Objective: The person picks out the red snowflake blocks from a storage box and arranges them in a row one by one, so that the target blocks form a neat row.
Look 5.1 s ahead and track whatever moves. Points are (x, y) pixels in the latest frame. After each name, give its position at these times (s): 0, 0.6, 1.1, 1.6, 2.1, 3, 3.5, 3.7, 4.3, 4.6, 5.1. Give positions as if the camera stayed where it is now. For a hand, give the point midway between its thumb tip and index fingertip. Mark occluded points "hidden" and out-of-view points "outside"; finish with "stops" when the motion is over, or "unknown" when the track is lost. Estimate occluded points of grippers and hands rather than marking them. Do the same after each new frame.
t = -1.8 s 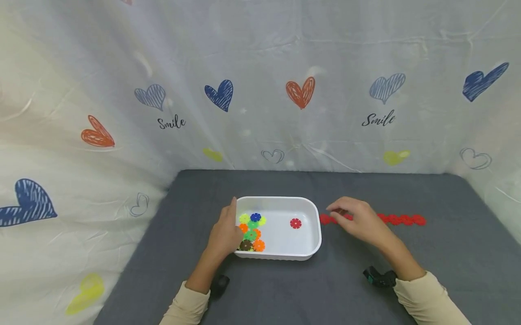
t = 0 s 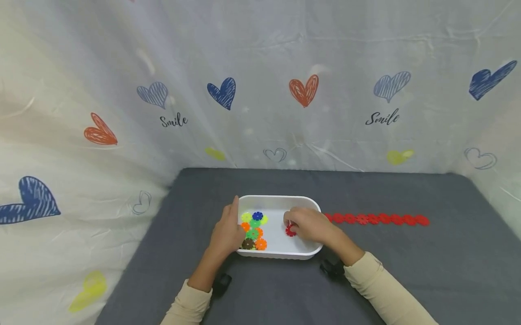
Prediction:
red snowflake block: (291, 230) (287, 227) (293, 223) (307, 215) (332, 206) (386, 196) (423, 205) (430, 211) (435, 216) stops
right hand: (288, 229) (286, 225) (292, 221) (307, 213) (334, 204) (390, 195) (424, 204) (433, 212) (440, 218) stops

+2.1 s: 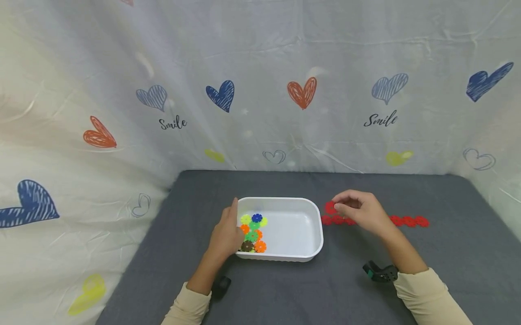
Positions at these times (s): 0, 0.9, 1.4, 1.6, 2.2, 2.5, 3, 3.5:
red snowflake block: (331, 208) (385, 198) (422, 206) (429, 212) (434, 217) stops
right hand: (333, 206) (388, 196) (423, 205) (433, 213) (439, 219) stops

